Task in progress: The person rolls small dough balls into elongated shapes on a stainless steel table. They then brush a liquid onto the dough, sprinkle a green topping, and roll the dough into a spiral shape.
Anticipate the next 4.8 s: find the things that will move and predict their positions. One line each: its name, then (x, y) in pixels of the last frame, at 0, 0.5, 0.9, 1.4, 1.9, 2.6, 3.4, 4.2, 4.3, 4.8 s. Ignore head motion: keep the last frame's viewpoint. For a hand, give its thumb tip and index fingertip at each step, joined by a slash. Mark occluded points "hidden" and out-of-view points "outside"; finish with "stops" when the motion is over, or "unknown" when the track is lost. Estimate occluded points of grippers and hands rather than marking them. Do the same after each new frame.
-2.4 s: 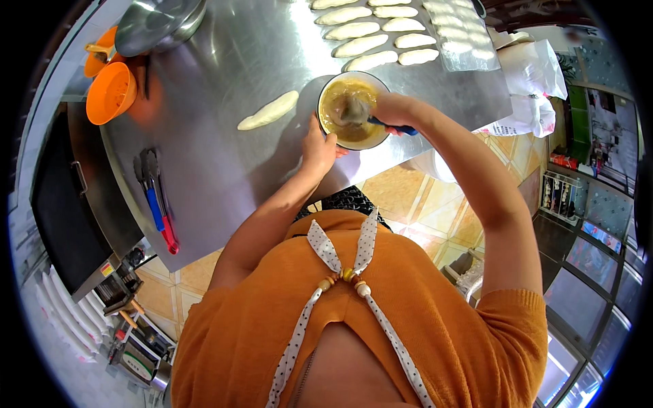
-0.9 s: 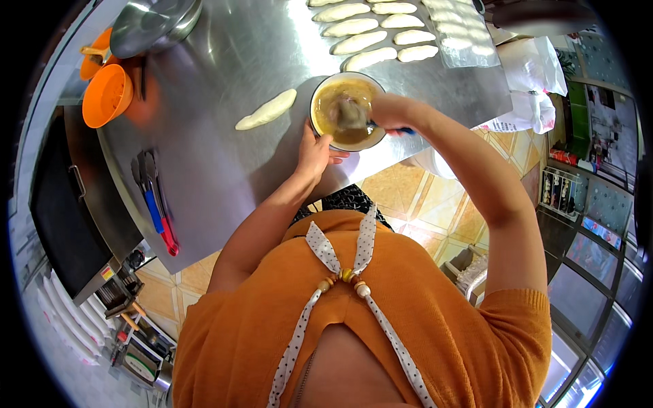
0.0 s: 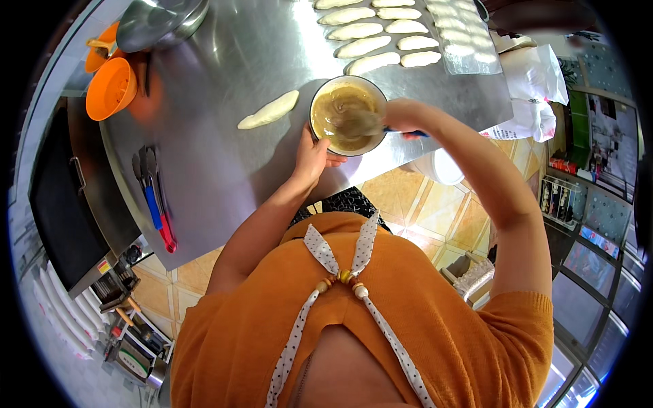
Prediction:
white enamel bowl of tan paste: (348, 115) (350, 115) (357, 119) (351, 118) (351, 117) (358, 116) (355, 114) (308, 54) (289, 35) outside
blue-handled metal spatula: (382, 129) (374, 129) (388, 114) (384, 128) (375, 127) (374, 105) (366, 105) (321, 37) (309, 19) outside
left hand: (328, 140)/(319, 121) (332, 142)/(324, 126) (333, 140)/(320, 126) (335, 145)/(331, 129) (337, 145)/(336, 130) (335, 141)/(330, 125) (337, 144)/(336, 131) (291, 89)/(294, 84) (278, 69)/(281, 67) (248, 11)/(256, 12)
right hand: (388, 119)/(399, 126) (388, 123)/(396, 125) (394, 119)/(396, 122) (390, 119)/(400, 128) (391, 121)/(397, 123) (388, 118)/(395, 115) (378, 104)/(385, 107) (347, 29)/(344, 26) (330, 6)/(326, 3) outside

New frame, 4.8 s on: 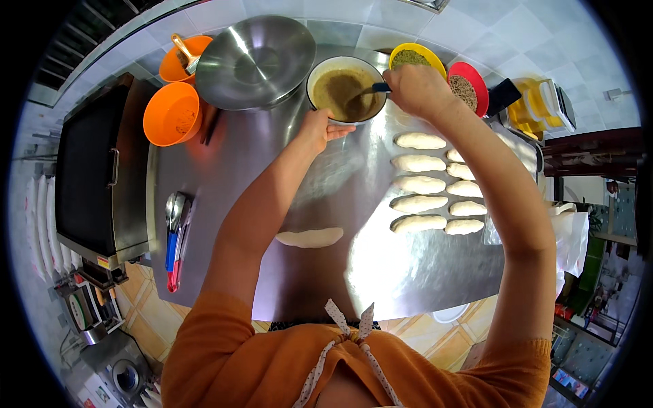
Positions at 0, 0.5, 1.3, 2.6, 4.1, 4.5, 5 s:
white enamel bowl of tan paste: (346, 91) (347, 71) (340, 72) stops
blue-handled metal spatula: (371, 90) (374, 49) (367, 59) (381, 64) (208, 46) (194, 40) (222, 21)
round stainless steel lid: (255, 62) (255, 62) (257, 62) (233, 36) (161, 72) (153, 85) (159, 98)
left hand: (332, 112)/(338, 113) (330, 85)/(334, 92) (243, 97)/(258, 113) (198, 76)/(215, 96) (127, 123)/(143, 142) (120, 134)/(137, 151) (136, 149)/(154, 169)
right hand: (395, 85)/(396, 84) (397, 54)/(398, 47) (396, 59)/(397, 53) (392, 66)/(395, 62) (261, 21)/(267, 14) (263, 22)/(264, 14) (286, 2)/outside

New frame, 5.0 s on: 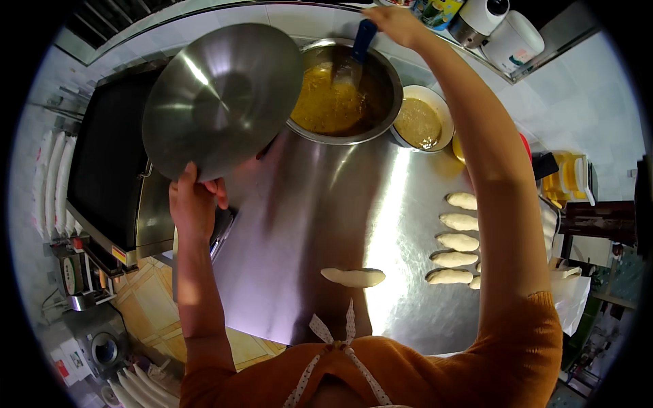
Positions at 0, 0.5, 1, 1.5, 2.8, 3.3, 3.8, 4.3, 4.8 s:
blue-handled metal spatula: (357, 55) (401, 62) (401, 62) (365, 40) (355, 30) (347, 33) (353, 73) stops
round stainless steel lid: (222, 101) (243, 141) (321, 121) (331, 109) (323, 109) (297, 126) (241, 119) (218, 117) (211, 107)
left hand: (191, 158)/(210, 186) (213, 202)/(235, 226) (291, 166)/(304, 192) (309, 148)/(322, 171) (291, 150)/(294, 148) (260, 174)/(279, 186) (199, 183)/(221, 192) (183, 183)/(203, 190) (179, 169)/(200, 179)
right hand: (374, 32)/(375, 21) (406, 103)/(379, 80) (358, 37)/(378, 17) (349, 21)/(362, 4) (362, 40)/(377, 28) (335, 40)/(352, 35) (341, 79)/(344, 68) (344, 66)/(350, 57) (355, 57)/(356, 53)

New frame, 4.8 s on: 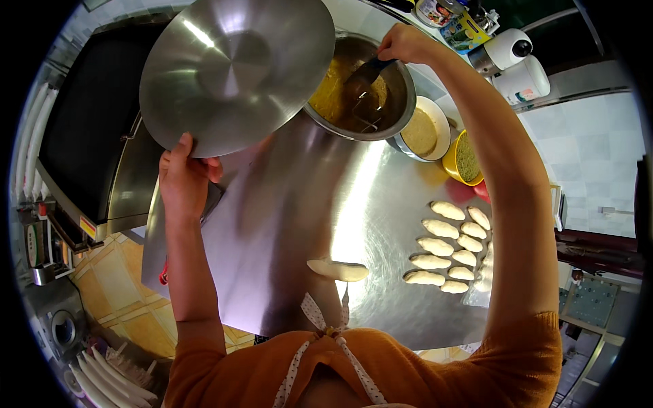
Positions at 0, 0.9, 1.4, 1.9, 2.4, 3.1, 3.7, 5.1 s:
blue-handled metal spatula: (371, 68) (351, 97) (368, 65) (371, 80) (363, 86) (353, 95) hidden hidden
round stainless steel lid: (237, 67) (252, 81) (220, 87) (233, 80) (222, 74) (238, 81) (366, 82) (359, 81)
left hand: (184, 129)/(205, 145) (197, 138)/(219, 158) (171, 151)/(194, 168) (182, 144)/(201, 154) (174, 140)/(194, 145) (194, 133)/(215, 150) (324, 92)/(316, 114) (322, 101)/(318, 116)
right hand: (380, 56)/(380, 52) (356, 109)/(362, 102) (380, 73)/(379, 64) (389, 86)/(389, 87) (350, 88)/(351, 87) (356, 91)/(359, 98) (398, 90)/(405, 106) (396, 99)/(403, 120)

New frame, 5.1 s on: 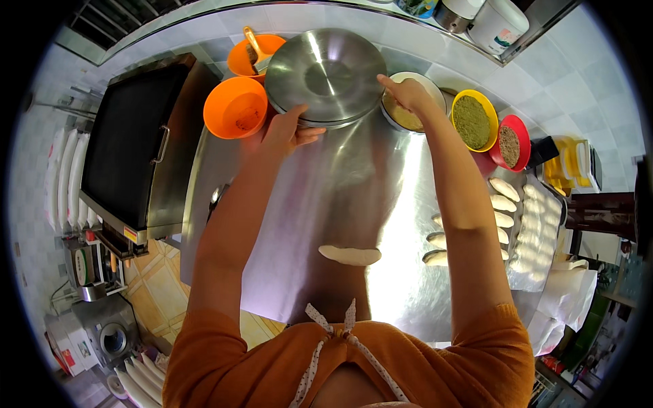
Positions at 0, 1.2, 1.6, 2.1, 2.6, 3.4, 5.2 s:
white enamel bowl of tan paste: (410, 105) (406, 114) (413, 124) stops
elongated dough piece: (350, 255) (350, 255) (350, 255) (350, 255) (363, 236) (345, 246) (354, 226)
left hand: (305, 102)/(309, 115) (321, 224)/(319, 212) (384, 168)/(372, 151) (368, 169)/(363, 155) (354, 248)/(349, 238) (345, 241)/(342, 242) (335, 249)/(331, 251)
right hand: (379, 83)/(395, 101) (409, 134)/(407, 126) (481, 145)/(480, 152) (438, 180)/(439, 175) (384, 234)/(376, 224) (333, 206)/(349, 179) (357, 247)/(354, 231)

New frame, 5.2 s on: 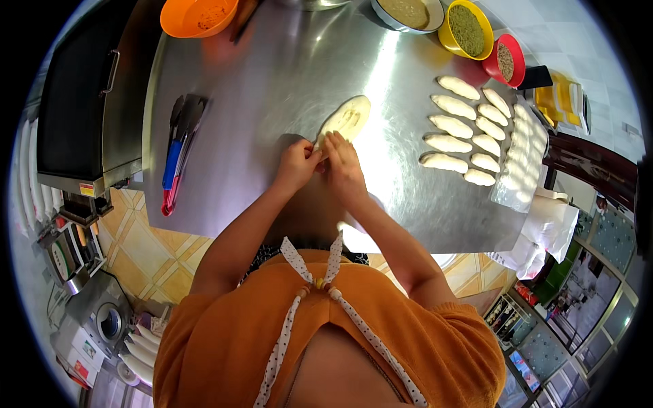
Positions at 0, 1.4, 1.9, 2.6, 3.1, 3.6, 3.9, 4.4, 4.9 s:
elongated dough piece: (344, 122) (343, 128) (342, 127) (338, 135) stops
left hand: (322, 151)/(317, 155) (315, 156)/(313, 157) (308, 162)/(307, 162) (308, 161)/(309, 161) (302, 164)/(303, 163) (301, 166)/(305, 164) (299, 168)/(301, 167) stops
right hand: (347, 147)/(344, 128) (384, 101)/(379, 97) (318, 167)/(324, 143) (361, 123)/(355, 113) (312, 183)/(318, 159) (345, 145)/(350, 124) (334, 158)/(336, 146) (470, 39)/(472, 36) (409, 82)/(403, 79)

